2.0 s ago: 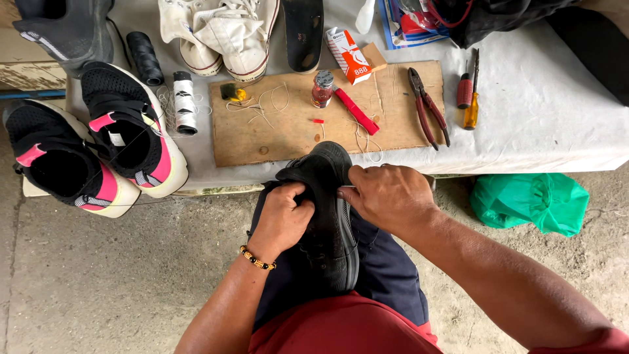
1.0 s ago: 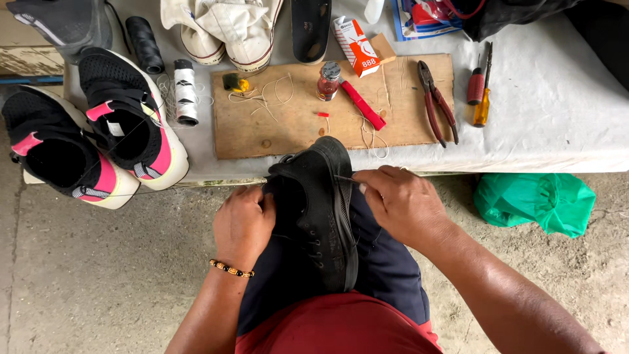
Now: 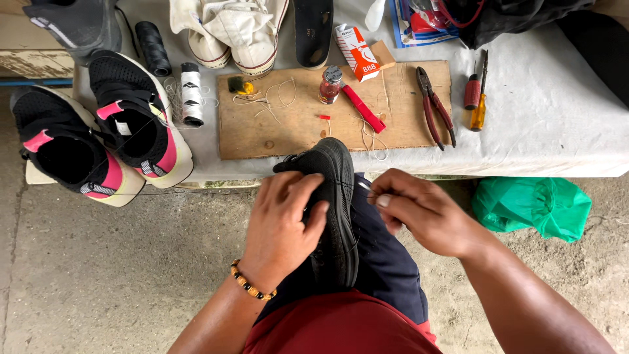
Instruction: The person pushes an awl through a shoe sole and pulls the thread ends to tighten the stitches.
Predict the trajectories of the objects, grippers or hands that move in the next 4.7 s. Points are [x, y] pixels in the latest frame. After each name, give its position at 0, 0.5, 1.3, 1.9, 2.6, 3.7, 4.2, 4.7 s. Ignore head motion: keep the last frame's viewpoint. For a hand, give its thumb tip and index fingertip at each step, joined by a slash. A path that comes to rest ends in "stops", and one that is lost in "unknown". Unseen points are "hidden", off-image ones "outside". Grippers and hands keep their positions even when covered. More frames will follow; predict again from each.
black sneaker: [331, 214] [335, 239] [335, 239] [335, 239] [330, 223] [332, 218] [336, 215] [336, 206]
stitching awl: [374, 194] [423, 227] [395, 210] [382, 202] [375, 214] [351, 186] stops
black stitching thread: [346, 185] [390, 174] [391, 219] [350, 217] [319, 214] [295, 203] hidden hidden
left hand: [322, 202]/[323, 177] [368, 183]/[366, 183] [303, 213]/[306, 211] [302, 230]/[309, 224] [292, 203]/[293, 196] [286, 204]/[267, 226] [298, 204]/[302, 192] [303, 196]/[299, 198]
right hand: [385, 201]/[372, 205] [397, 244]/[389, 229] [409, 198]/[400, 202] [371, 205]/[370, 186] [362, 208]/[363, 229] [326, 200]/[352, 197] stops

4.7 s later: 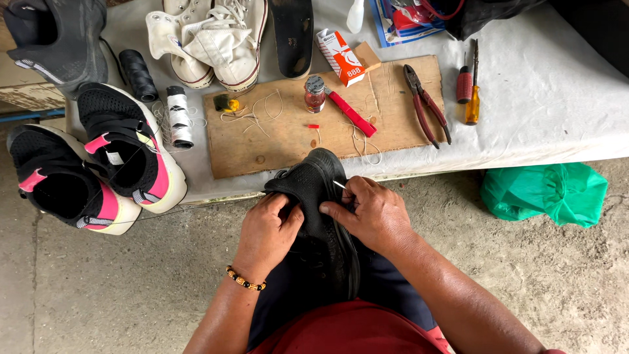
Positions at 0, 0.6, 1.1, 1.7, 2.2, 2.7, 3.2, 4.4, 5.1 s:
stitching awl: [345, 188] [360, 189] [378, 199] [352, 207] [349, 211] [347, 205] hidden [340, 199] [339, 200]
left hand: [300, 205]/[297, 206] [292, 201]/[293, 202] [331, 256]/[300, 251] [320, 218]/[319, 207] [317, 222]/[316, 210] [322, 218]/[321, 199] [332, 220]/[314, 227] [300, 215]/[303, 202] [304, 214]/[307, 201]
right hand: [324, 206]/[350, 202] [336, 208]/[351, 189] [369, 190]/[355, 187] [366, 225]/[351, 198] [369, 227]/[350, 205] [374, 224]/[349, 198] [359, 219]/[343, 196] [343, 202]/[351, 200] [341, 205]/[351, 203]

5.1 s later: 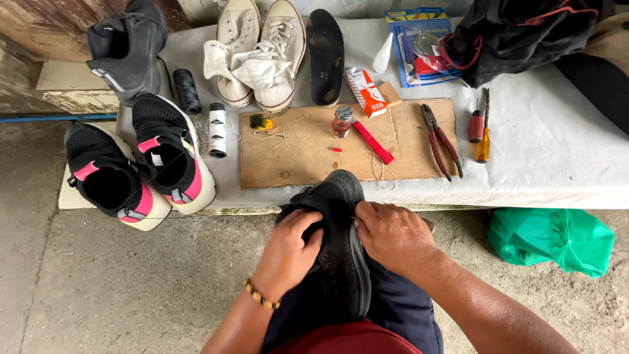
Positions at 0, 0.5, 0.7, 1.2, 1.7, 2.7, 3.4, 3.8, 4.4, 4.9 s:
stitching awl: [356, 219] [357, 218] [356, 218] [356, 218] [369, 219] [387, 222] [367, 229] [368, 220] stops
left hand: [321, 229]/[325, 217] [303, 229]/[310, 228] [322, 221]/[328, 214] [324, 226]/[335, 212] [325, 226]/[334, 221] [321, 225]/[323, 226] [295, 227]/[297, 216] [322, 224]/[330, 214] [310, 230]/[315, 229] [309, 230]/[314, 229]
right hand: [357, 224]/[367, 223] [360, 222]/[367, 221] [358, 224]/[368, 220] [359, 220]/[366, 219] [356, 224]/[379, 222] [385, 216]/[376, 233] [373, 234]/[363, 227] [379, 225]/[368, 216] stops

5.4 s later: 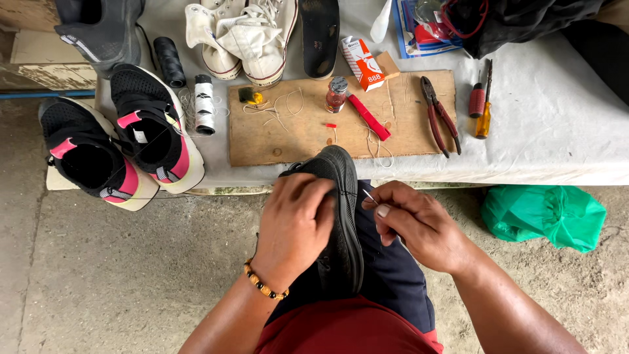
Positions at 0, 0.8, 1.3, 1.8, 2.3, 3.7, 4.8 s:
black sneaker: [339, 222] [335, 251] [335, 251] [335, 251] [335, 251] [324, 223] [333, 220]
stitching awl: [376, 204] [392, 204] [404, 204] [455, 233] [380, 207] [366, 192] [362, 188]
black stitching thread: [350, 194] [372, 196] [361, 198] [407, 226] [269, 240] hidden hidden
left hand: [327, 199]/[332, 188] [369, 198]/[373, 190] [345, 186]/[354, 175] [375, 236]/[376, 239] [386, 291]/[381, 294] [318, 204]/[313, 208] [324, 204]/[313, 218]
right hand: [382, 211]/[368, 213] [356, 202]/[354, 183] [380, 202]/[378, 201] [480, 206]/[483, 214] [356, 213]/[357, 217] [340, 204]/[366, 199] [343, 204]/[365, 202]

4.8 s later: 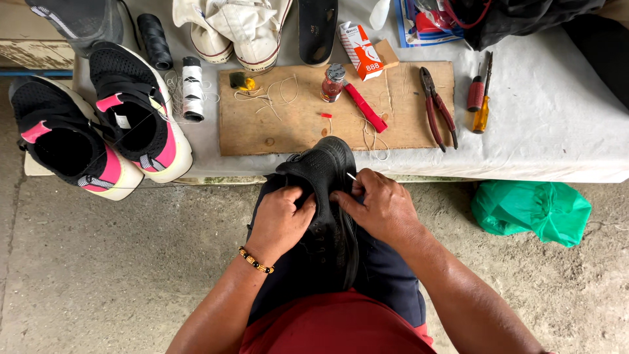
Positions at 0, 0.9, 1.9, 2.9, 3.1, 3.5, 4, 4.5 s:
black sneaker: [327, 213] [335, 222] [349, 251] [355, 234] [355, 234] [353, 234] stops
stitching awl: [356, 180] [378, 188] [384, 214] [375, 220] [374, 220] [374, 218] [367, 212] [367, 211]
left hand: [316, 195]/[305, 210] [324, 200]/[325, 184] [347, 219]/[346, 200] [343, 225]/[343, 215] [343, 226]/[343, 216] [342, 225]/[342, 214] [344, 223]/[347, 211] [340, 222]/[346, 211]
right hand: [337, 195]/[358, 194] [368, 192]/[362, 185] [387, 224]/[379, 215] [391, 236]/[376, 215] [391, 236]/[376, 216] [393, 234]/[378, 216] [397, 234]/[371, 210] [385, 226]/[360, 203]

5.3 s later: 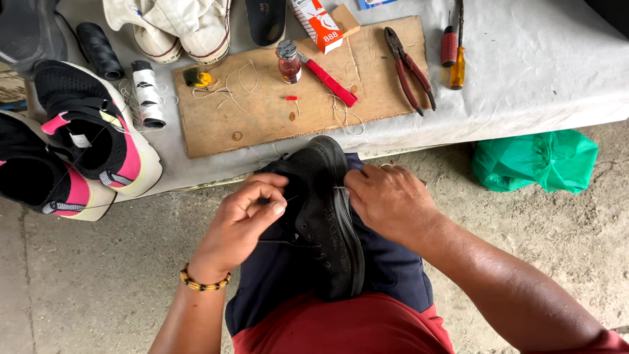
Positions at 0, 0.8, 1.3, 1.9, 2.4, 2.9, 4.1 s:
stitching awl: [345, 188] [353, 188] [348, 193] [356, 192] [351, 186] [378, 195] [368, 177]
black stitching thread: [292, 200] hidden hidden [285, 239] [287, 238] [347, 186] hidden
left hand: [281, 207]/[283, 205] [305, 201]/[316, 194] [310, 195]/[313, 193] [255, 190]/[251, 208] [260, 190]/[257, 189] [300, 196]/[306, 186] [309, 194]/[315, 190]
right hand: [349, 189]/[357, 189] [341, 194]/[364, 189] [355, 193]/[347, 205] [364, 198]/[353, 191] [361, 184]/[351, 180] [380, 195]/[367, 197] [360, 184]/[359, 187]

